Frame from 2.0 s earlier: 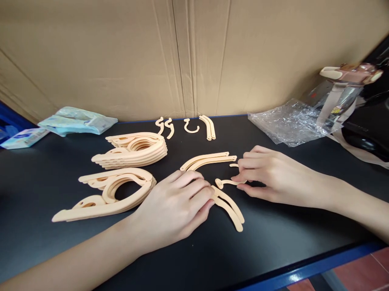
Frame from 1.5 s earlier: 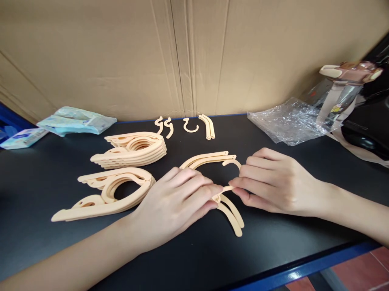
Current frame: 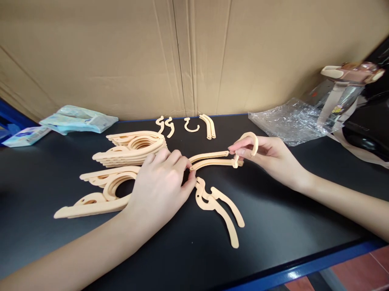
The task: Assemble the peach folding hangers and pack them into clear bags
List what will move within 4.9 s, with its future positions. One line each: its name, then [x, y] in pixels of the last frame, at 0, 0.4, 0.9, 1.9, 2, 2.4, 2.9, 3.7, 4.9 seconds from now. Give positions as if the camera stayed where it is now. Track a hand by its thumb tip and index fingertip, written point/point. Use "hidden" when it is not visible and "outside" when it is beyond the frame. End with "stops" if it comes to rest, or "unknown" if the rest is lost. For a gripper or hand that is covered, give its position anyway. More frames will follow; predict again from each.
peach hanger hook: [247, 140] [234, 142] [233, 149] [228, 159] [228, 160] [228, 162] [229, 162] [216, 152] [203, 152]
peach grooved hanger arm: [214, 162] [214, 185] [217, 225] [201, 212] [201, 210] [203, 208] [202, 204] [200, 198] [181, 210]
peach grooved hanger arm: [205, 155] [205, 155] [205, 155] [205, 155] [205, 155] [205, 155] [205, 155] [205, 155] [228, 158]
left hand: [192, 169]/[187, 173] [190, 155]/[189, 158] [204, 172]/[209, 176] [221, 204]/[214, 214] [223, 205]/[215, 213] [223, 206]/[216, 211] [221, 204]/[217, 213] [218, 187]/[215, 169] [208, 172]/[212, 163]
right hand: [235, 152]/[230, 153] [234, 153]/[229, 148] [232, 167]/[229, 157] [231, 176]/[233, 169] [231, 177]/[240, 173] [229, 178]/[235, 172] [228, 181]/[237, 175] [229, 163]/[218, 151] [230, 159]/[227, 161]

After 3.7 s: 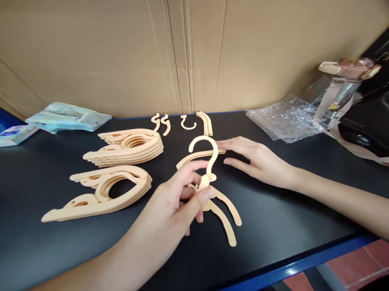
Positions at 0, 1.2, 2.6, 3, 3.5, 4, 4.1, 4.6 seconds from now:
peach hanger hook: [213, 150] [199, 151] [206, 156] stops
peach grooved hanger arm: [196, 198] [176, 211] [175, 216] [177, 216] [179, 215] [178, 214] [178, 214] [181, 213]
peach grooved hanger arm: [199, 154] [224, 156] [228, 168] [229, 170] [229, 173] [229, 176] stops
left hand: [214, 186]/[212, 168] [205, 171]/[209, 161] [208, 177]/[212, 165] [210, 178]/[213, 168] [210, 183]/[215, 174] [210, 180]/[212, 170] [210, 180]/[213, 171] [212, 183]/[218, 172]
right hand: [226, 161]/[214, 149] [227, 156]/[224, 159] [222, 178]/[230, 168] [223, 175]/[231, 169] [222, 178]/[231, 172] [222, 183]/[232, 176] [222, 183]/[233, 177] [223, 182]/[236, 181]

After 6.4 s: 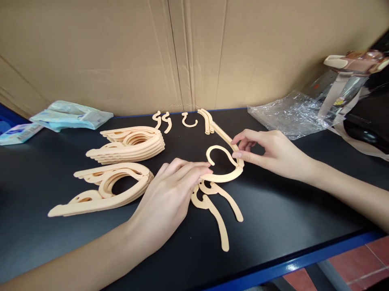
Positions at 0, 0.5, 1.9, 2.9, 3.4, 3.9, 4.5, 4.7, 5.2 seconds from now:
peach hanger hook: [222, 150] [222, 145] [235, 147] [235, 147] [235, 147] [232, 145] [231, 143] [233, 143] [234, 143]
peach grooved hanger arm: [221, 178] [224, 171] [245, 165] [241, 169] [243, 168] [240, 172] [233, 185] stops
peach grooved hanger arm: [228, 140] [224, 137] [239, 141] [239, 141] [239, 141] [232, 138] [236, 142] [239, 142] [242, 144]
peach notched hanger extension: hidden hidden [238, 215] [227, 206] [224, 208] [200, 188] [200, 194] [201, 194] [203, 198]
left hand: [194, 179]/[211, 176] [189, 176]/[210, 169] [221, 209]/[224, 202] [234, 210]/[227, 189] [223, 206]/[215, 207] [196, 189]/[190, 203] [218, 197]/[193, 204] [216, 198]/[193, 206] [213, 197]/[195, 201]
right hand: [232, 156]/[234, 151] [238, 151]/[237, 142] [232, 185]/[219, 185] [224, 197]/[230, 189] [227, 200]/[228, 186] [237, 176]/[237, 176] [234, 191]/[235, 192] [234, 192]/[235, 194] [232, 191]/[232, 194]

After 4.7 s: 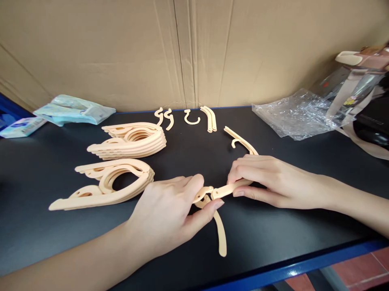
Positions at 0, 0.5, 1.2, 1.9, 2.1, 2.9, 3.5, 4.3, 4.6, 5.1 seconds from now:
peach hanger hook: [236, 141] [238, 142] [238, 141] [244, 139] [246, 140] [240, 138] [235, 140] [239, 147] [233, 146] [233, 146]
peach grooved hanger arm: [235, 185] [234, 186] [234, 185] [234, 186] [233, 187] [233, 184] [228, 190] [221, 190] [220, 192] [218, 181]
peach grooved hanger arm: [243, 141] [246, 142] [246, 142] [250, 142] [256, 143] [255, 138] [255, 141] [253, 143] [253, 142] [253, 145]
peach notched hanger extension: [201, 193] [203, 197] [201, 195] [203, 195] [204, 198] [198, 165] [207, 164] [210, 186] [209, 186] [206, 176]
left hand: [217, 198]/[193, 204] [214, 197]/[195, 200] [209, 195]/[192, 197] [209, 198]/[196, 204] [209, 197]/[197, 202] [195, 190]/[211, 186] [218, 206]/[215, 188] [207, 197]/[223, 185] [211, 196]/[215, 179] [205, 184]/[208, 178]
right hand: [236, 192]/[236, 194] [234, 191]/[234, 193] [233, 189]/[234, 192] [232, 194]/[235, 195] [232, 193]/[235, 194] [239, 191]/[241, 174] [233, 200]/[216, 148] [233, 199]/[214, 153] [234, 198]/[223, 175] [233, 187]/[234, 166]

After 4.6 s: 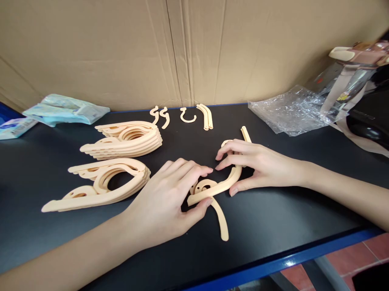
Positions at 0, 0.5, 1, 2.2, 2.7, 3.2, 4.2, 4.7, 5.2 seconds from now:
peach hanger hook: [228, 143] [228, 143] [229, 142] [201, 150] [192, 148] [191, 158] [187, 162] stops
peach grooved hanger arm: [216, 189] [214, 179] [217, 175] [183, 146] [177, 146] [171, 149] stops
peach grooved hanger arm: [247, 138] [248, 141] [248, 146] [219, 168] [212, 169] [206, 185] [205, 190] stops
peach notched hanger extension: [205, 184] [202, 174] [201, 168] [190, 140] [185, 142] stops
peach notched hanger extension: [216, 208] [216, 208] [216, 208] [212, 197] [243, 189] [249, 191] [238, 171] [238, 179] [239, 185]
left hand: [207, 193]/[211, 176] [201, 181]/[205, 175] [198, 181]/[204, 180] [202, 181]/[196, 170] [204, 184]/[204, 164] [205, 186]/[204, 171] [212, 193]/[204, 201] [212, 190]/[200, 203] [211, 189]/[199, 205]
right hand: [230, 195]/[220, 172] [229, 184]/[230, 163] [229, 160]/[243, 161] [225, 211]/[222, 197] [243, 170]/[240, 173] [250, 204]/[254, 201] [231, 178]/[241, 181] [231, 190]/[249, 191] [237, 191]/[250, 198]

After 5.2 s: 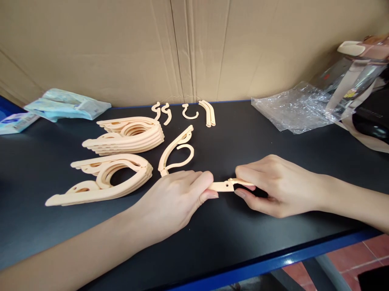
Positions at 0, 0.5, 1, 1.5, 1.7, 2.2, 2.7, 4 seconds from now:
peach hanger hook: [190, 158] [191, 158] [193, 158] [195, 159] [197, 159] [198, 159] [196, 158] [206, 152]
peach grooved hanger arm: [171, 146] [172, 146] [175, 147] [177, 147] [178, 148] [178, 149] [177, 149] [190, 140]
peach notched hanger extension: [185, 137] [186, 137] [190, 139] [193, 140] [194, 141] [194, 142] [192, 142] [201, 136]
peach notched hanger extension: [243, 182] [242, 184] [242, 189] [241, 193] [242, 195] [250, 181] [248, 177] [232, 188]
left hand: [214, 186]/[201, 201] [215, 189]/[201, 202] [217, 190]/[202, 201] [222, 194]/[202, 204] [219, 194]/[202, 205] [211, 194]/[214, 197] [200, 189]/[220, 185] [211, 187]/[200, 148]
right hand: [240, 188]/[253, 195] [241, 185]/[250, 195] [240, 186]/[250, 195] [241, 186]/[251, 194] [240, 188]/[250, 194] [234, 202]/[243, 176] [236, 195]/[242, 167] [243, 195]/[225, 194]

